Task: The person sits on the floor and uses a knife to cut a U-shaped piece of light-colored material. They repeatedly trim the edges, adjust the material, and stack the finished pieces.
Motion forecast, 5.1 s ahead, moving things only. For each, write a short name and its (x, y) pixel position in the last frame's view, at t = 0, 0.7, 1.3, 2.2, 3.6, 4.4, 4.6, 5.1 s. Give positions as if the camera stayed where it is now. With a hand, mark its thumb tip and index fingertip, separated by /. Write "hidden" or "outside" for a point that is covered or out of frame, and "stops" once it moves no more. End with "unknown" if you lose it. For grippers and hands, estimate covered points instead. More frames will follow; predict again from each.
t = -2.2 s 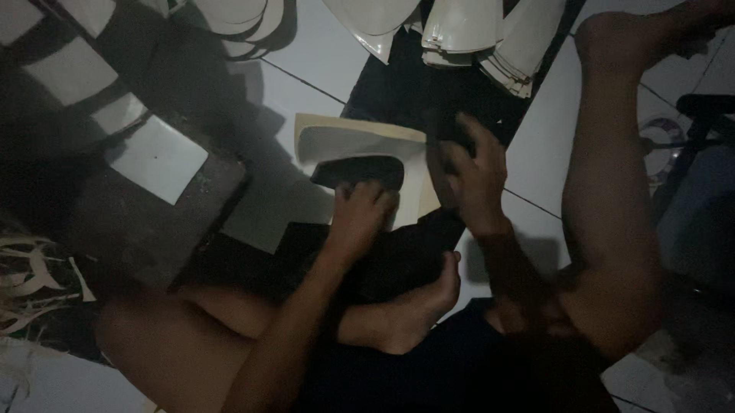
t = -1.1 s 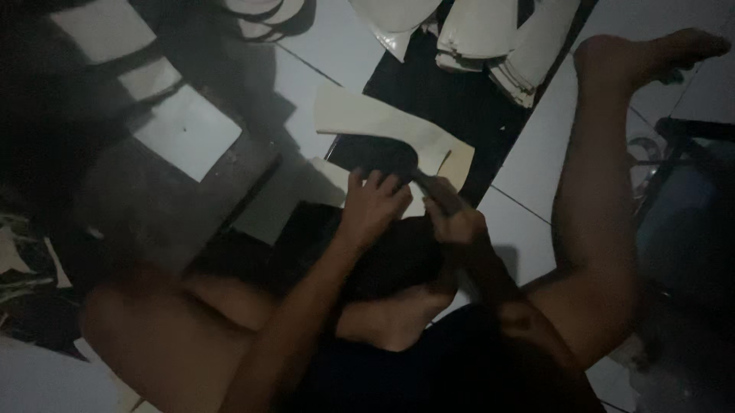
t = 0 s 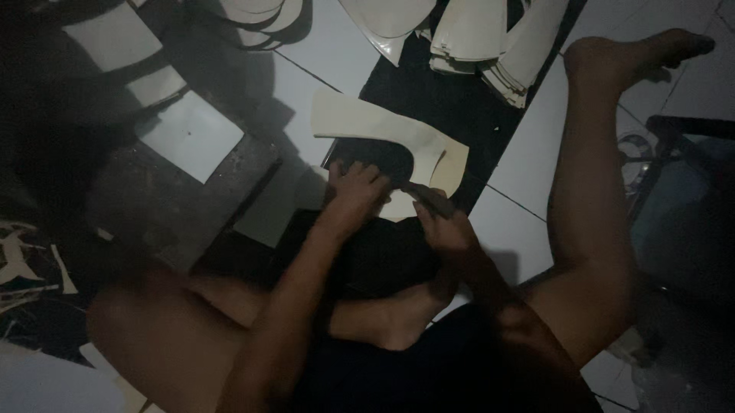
U-shaped cream shoe upper piece: (418, 146) (419, 146) (437, 143) (438, 144) (442, 144) (441, 149) stops
dark T-shaped cobbler's hammer: (431, 200) (423, 196) (444, 198) (438, 198) (436, 203) (423, 200) (410, 198) (404, 204)
left hand: (384, 201)/(386, 189) (384, 199)/(389, 194) (414, 194)/(411, 184) (397, 196)/(400, 185) (385, 198)/(383, 193) (373, 200)/(373, 200) (375, 199)/(372, 196) (352, 196)/(354, 195)
right hand: (420, 206)/(421, 192) (413, 202)/(412, 186) (436, 202)/(440, 192) (430, 204)/(430, 186) (414, 199)/(418, 189) (407, 204)/(411, 196) (399, 204)/(402, 199) (396, 212)/(396, 199)

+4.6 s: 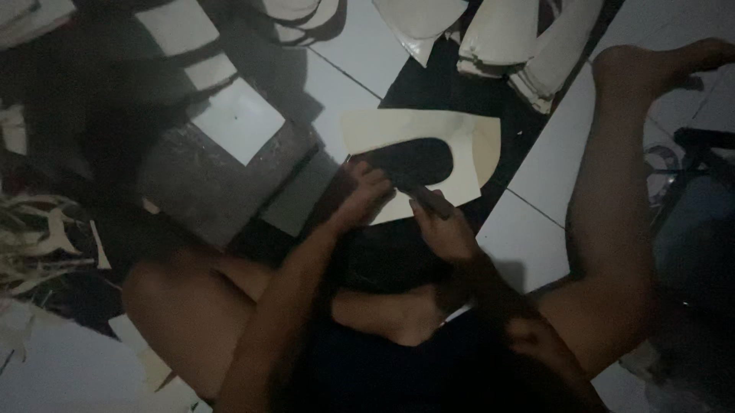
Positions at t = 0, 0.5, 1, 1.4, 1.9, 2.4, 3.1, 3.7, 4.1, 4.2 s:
U-shaped cream shoe upper piece: (459, 153) (458, 156) (458, 151) (457, 153) (460, 156) (461, 157) (458, 164) (444, 181) (485, 227) (489, 221)
dark T-shaped cobbler's hammer: (426, 198) (421, 202) (413, 201) (418, 196) (409, 200) (405, 195) (470, 208) (480, 208) (486, 223) (486, 223)
left hand: (390, 201)/(387, 198) (369, 196)/(371, 195) (371, 197)/(370, 196) (363, 198)/(363, 196) (364, 200)/(361, 197) (361, 201)/(354, 195) (373, 212)/(363, 192) (409, 240)/(405, 218) (455, 309)/(452, 270) (433, 271)/(425, 231)
right hand: (415, 205)/(418, 200) (411, 213)/(412, 201) (403, 211)/(409, 205) (401, 208)/(402, 199) (395, 211)/(398, 205) (387, 213)/(388, 205) (472, 223)/(476, 201) (495, 229)/(506, 230) (512, 242)/(484, 233) (501, 261)/(478, 256)

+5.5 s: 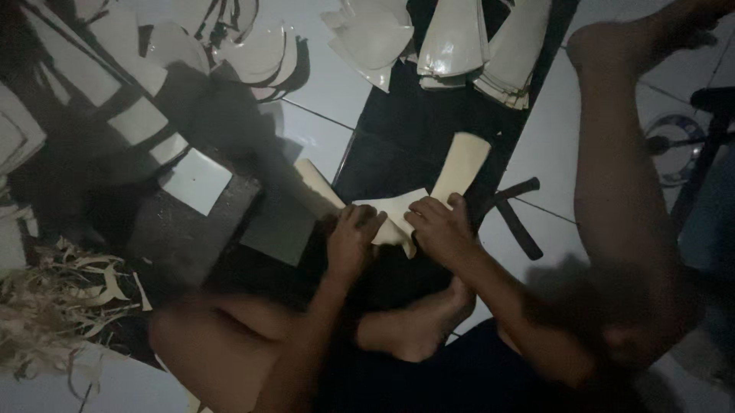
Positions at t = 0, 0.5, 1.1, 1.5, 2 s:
U-shaped cream shoe upper piece: (397, 213) (399, 201) (404, 189) (398, 184) (398, 177)
left hand: (371, 234)/(382, 214) (368, 212)/(359, 219) (377, 205)/(369, 197) (386, 204)/(387, 192) (387, 196)/(394, 186)
right hand: (419, 228)/(411, 215) (417, 218)/(415, 210) (403, 214)/(399, 198) (411, 210)/(404, 195) (436, 192)/(432, 186)

